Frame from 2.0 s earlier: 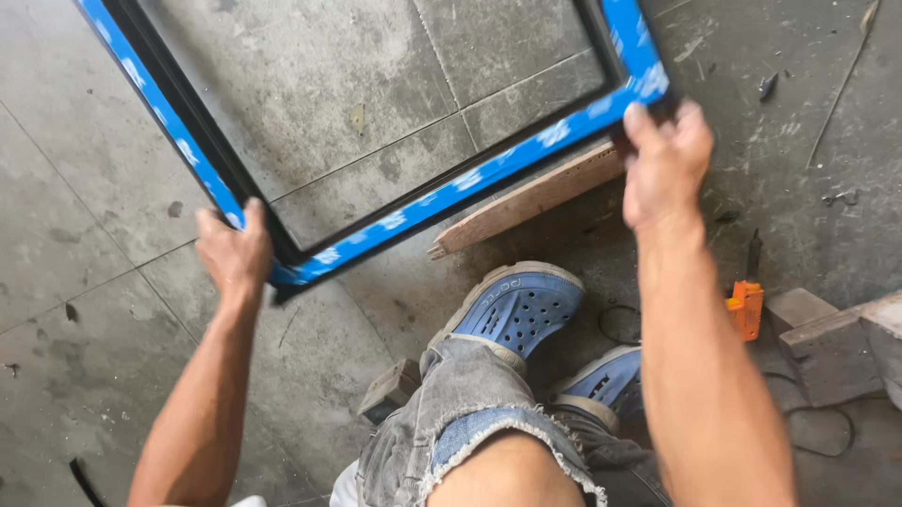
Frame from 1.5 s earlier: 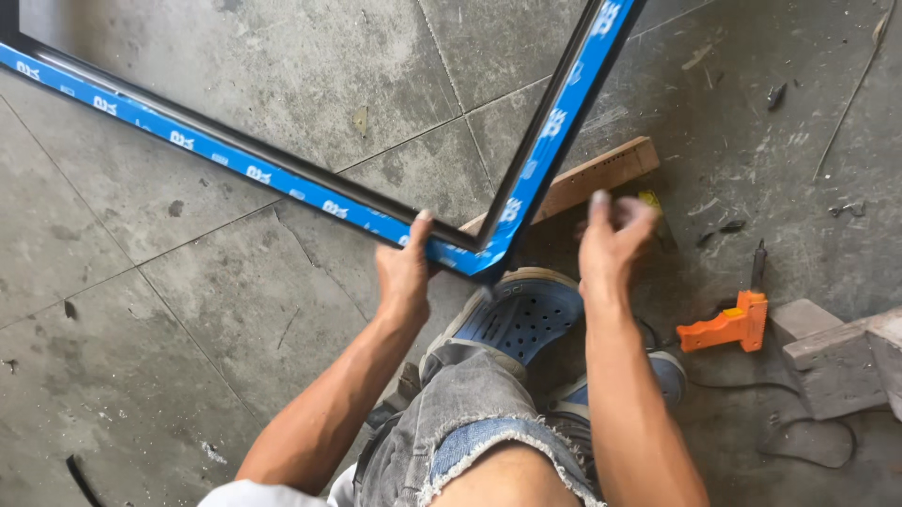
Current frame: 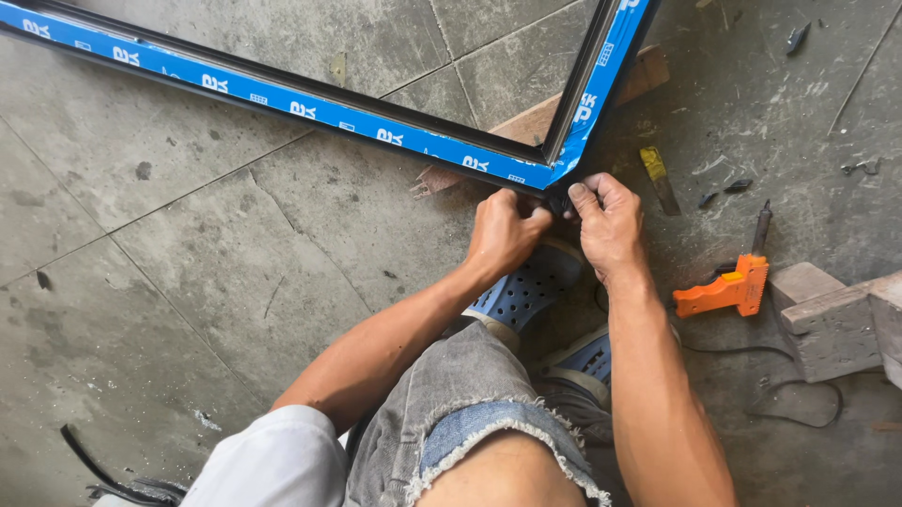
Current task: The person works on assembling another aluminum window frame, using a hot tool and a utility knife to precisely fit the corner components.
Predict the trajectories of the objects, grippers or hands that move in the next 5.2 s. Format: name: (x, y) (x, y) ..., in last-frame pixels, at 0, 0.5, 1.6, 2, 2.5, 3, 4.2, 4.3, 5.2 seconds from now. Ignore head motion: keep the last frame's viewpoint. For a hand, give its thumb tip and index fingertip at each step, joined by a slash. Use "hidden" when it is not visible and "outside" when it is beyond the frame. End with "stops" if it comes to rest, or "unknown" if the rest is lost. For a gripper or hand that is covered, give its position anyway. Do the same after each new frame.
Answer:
black aluminum window frame with blue tape: (366, 127) (374, 126) (389, 96) (381, 100) (382, 108) (386, 110) (393, 118) stops
yellow-handled utility knife: (658, 179) hidden (680, 184) (635, 191) (608, 184) (605, 169) (647, 214) (641, 209) (628, 170)
short wooden plank: (531, 127) (534, 126) (594, 166) stops
left hand: (544, 220)/(542, 220) (523, 173)/(536, 174) (537, 133)/(554, 131) (563, 170)/(556, 134) (563, 172)/(555, 151) (585, 194)/(561, 148) (578, 191)/(579, 181) (580, 188)/(567, 177) (572, 182)/(568, 178)
right hand: (579, 192)/(572, 203) (658, 103)/(648, 62) (672, 208)/(687, 188) (604, 188)/(617, 192) (583, 187)/(584, 192) (599, 180)/(599, 178) (643, 241)/(671, 218) (636, 235)/(675, 208) (605, 179)/(608, 181)

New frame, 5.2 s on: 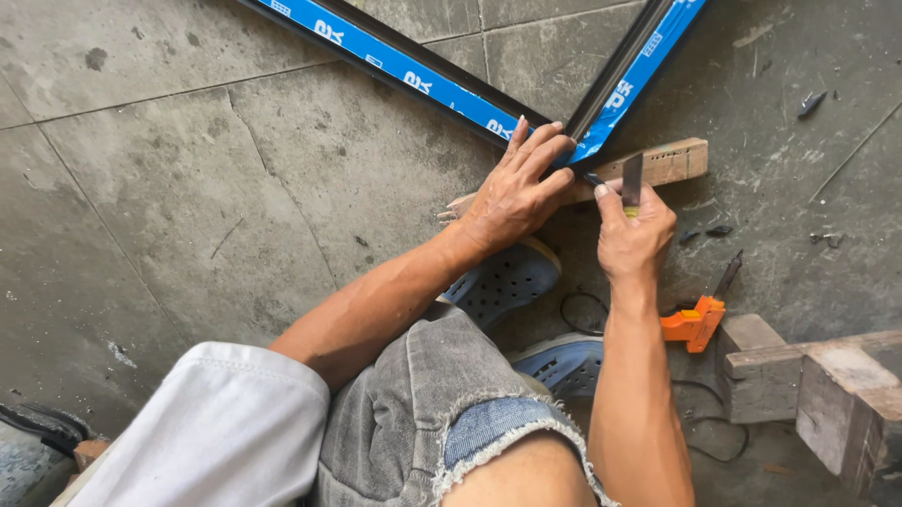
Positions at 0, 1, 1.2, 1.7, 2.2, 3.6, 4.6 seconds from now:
black aluminum window frame with blue tape: (409, 73) (410, 74) (408, 73) (411, 74) (410, 76) (427, 81) (414, 72)
yellow-handled utility knife: (631, 190) (608, 204) (599, 200) (590, 196) (587, 192) (672, 226) (719, 184)
left hand: (577, 189)/(573, 184) (587, 197)/(573, 183) (586, 196)/(573, 184) (585, 199)/(573, 185) (584, 199)/(572, 184) (580, 196)/(570, 180) (578, 209)/(579, 158)
right hand: (605, 195)/(608, 197) (614, 219)/(611, 212) (607, 217)/(605, 212) (597, 216)/(601, 218) (590, 214)/(603, 229) (667, 245)/(683, 225) (677, 231)/(718, 228)

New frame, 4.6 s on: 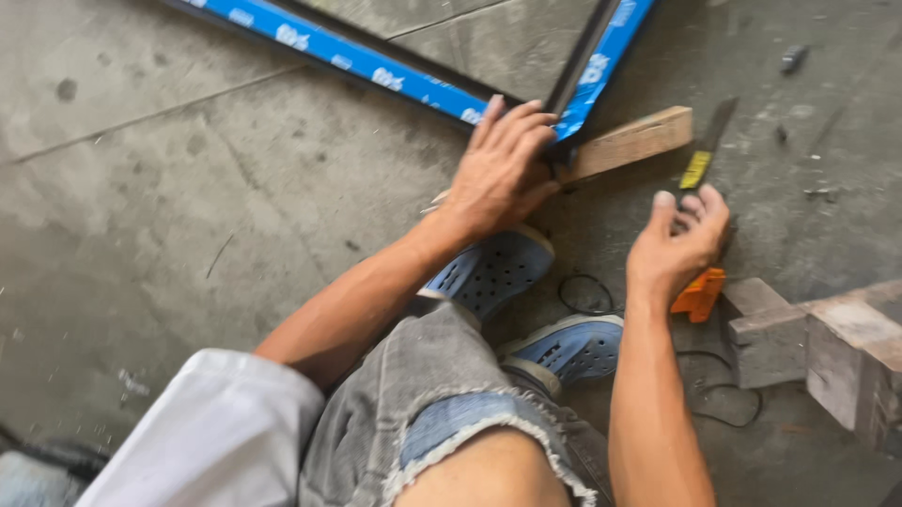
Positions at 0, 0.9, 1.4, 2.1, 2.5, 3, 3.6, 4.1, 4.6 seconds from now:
black aluminum window frame with blue tape: (381, 72) (382, 92) (387, 93) (388, 94) (388, 96) (385, 92) (383, 92) (383, 91) (236, 53)
yellow-handled utility knife: (703, 152) (692, 178) (692, 178) (692, 178) (692, 178) (692, 178) (692, 178) (693, 175) (772, 182)
left hand: (562, 193)/(557, 141) (558, 210)/(566, 155) (575, 186)/(573, 161) (577, 187)/(572, 160) (577, 189)/(573, 162) (577, 190)/(573, 163) (576, 185)/(572, 161) (566, 207)/(572, 156) (661, 298)/(725, 225)
right hand: (666, 204)/(707, 197) (601, 184)/(601, 183) (593, 187)/(592, 190) (596, 190)/(592, 191) (597, 186)/(587, 186) (598, 188)/(595, 189) (624, 130)/(621, 132) (659, 195)/(694, 196) (731, 192)/(754, 199)

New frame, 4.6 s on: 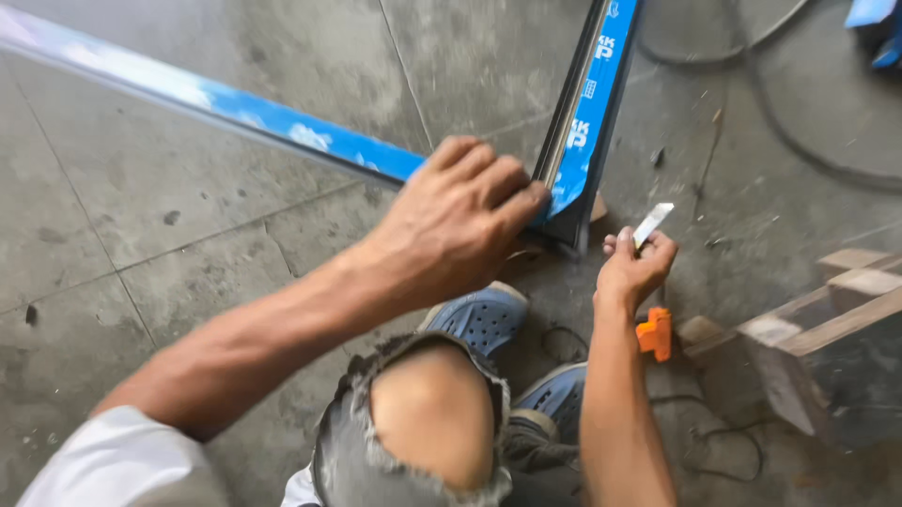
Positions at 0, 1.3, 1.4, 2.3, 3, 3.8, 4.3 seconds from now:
black aluminum window frame with blue tape: (352, 148) outside outside (586, 35) (584, 61) (630, 20) (500, 44)
yellow-handled utility knife: (650, 227) outside outside outside outside outside (724, 410)
left hand: (537, 241)/(544, 196) outside outside unknown
right hand: (632, 240)/(648, 242) outside outside outside outside outside (790, 401)/(749, 370)

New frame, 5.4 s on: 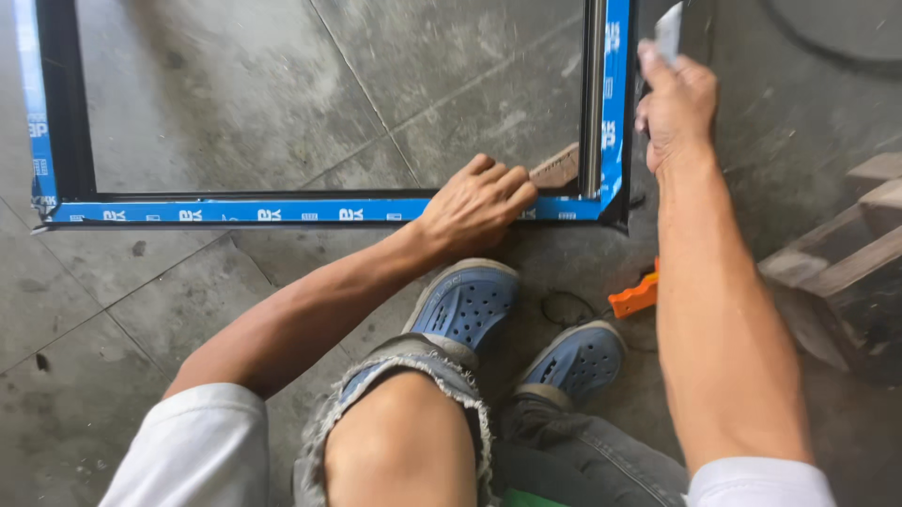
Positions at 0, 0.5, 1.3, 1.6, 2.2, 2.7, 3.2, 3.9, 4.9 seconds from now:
black aluminum window frame with blue tape: (331, 210) (375, 202) (378, 200) (388, 204) (416, 208) (420, 208) stops
yellow-handled utility knife: (667, 38) (586, 249) (604, 253) (579, 244) (563, 229) (564, 227) (572, 226) (572, 224) (580, 222)
left hand: (518, 206)/(523, 204) (518, 194)/(485, 181) (522, 187)/(507, 168) (584, 225)/(580, 184) (585, 223)/(588, 200) (585, 222)/(590, 201) (593, 221)/(589, 203) stops
right hand: (646, 53)/(645, 79) (571, 235)/(566, 234) (618, 253)/(613, 247) (586, 252)/(575, 249) (581, 240)/(567, 236) (582, 237)/(567, 233) (590, 235)/(577, 239) (587, 232)/(572, 230) (595, 230)/(583, 234)

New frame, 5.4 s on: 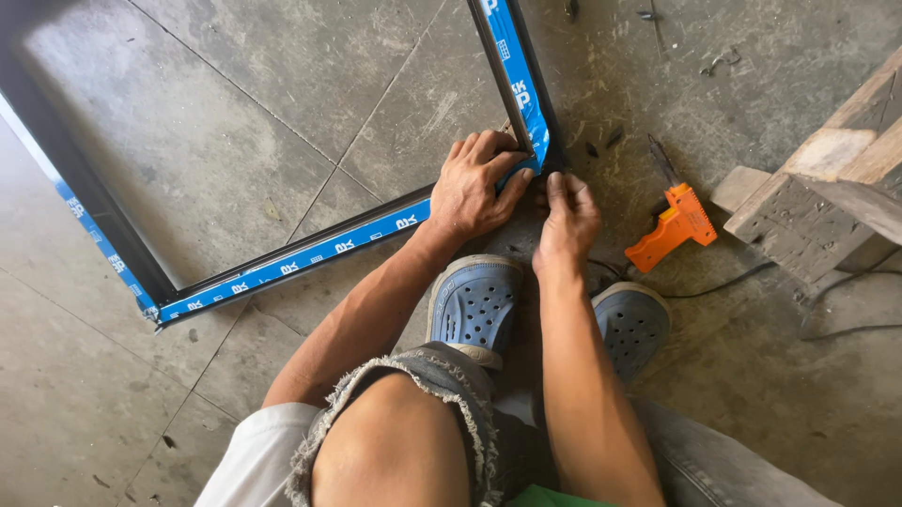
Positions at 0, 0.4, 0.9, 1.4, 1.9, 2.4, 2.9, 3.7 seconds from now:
black aluminum window frame with blue tape: (344, 241) (342, 240) (338, 244) (338, 244) (335, 243) (278, 280) (265, 316) (356, 249)
yellow-handled utility knife: (554, 207) (554, 225) (554, 246) stops
left hand: (533, 181)/(527, 170) (524, 177)/(520, 174) (522, 178)/(515, 177) (526, 180)/(512, 179) (534, 209)/(510, 180) (470, 252)/(454, 208) (485, 276)/(481, 273) (509, 224)/(521, 228)
right hand: (556, 183)/(553, 185) (558, 182)/(554, 186) (564, 150)/(569, 150) (562, 151)/(562, 154) (546, 153)/(557, 150) (526, 191)/(533, 181) (553, 240)/(552, 218) (494, 179)/(507, 175)

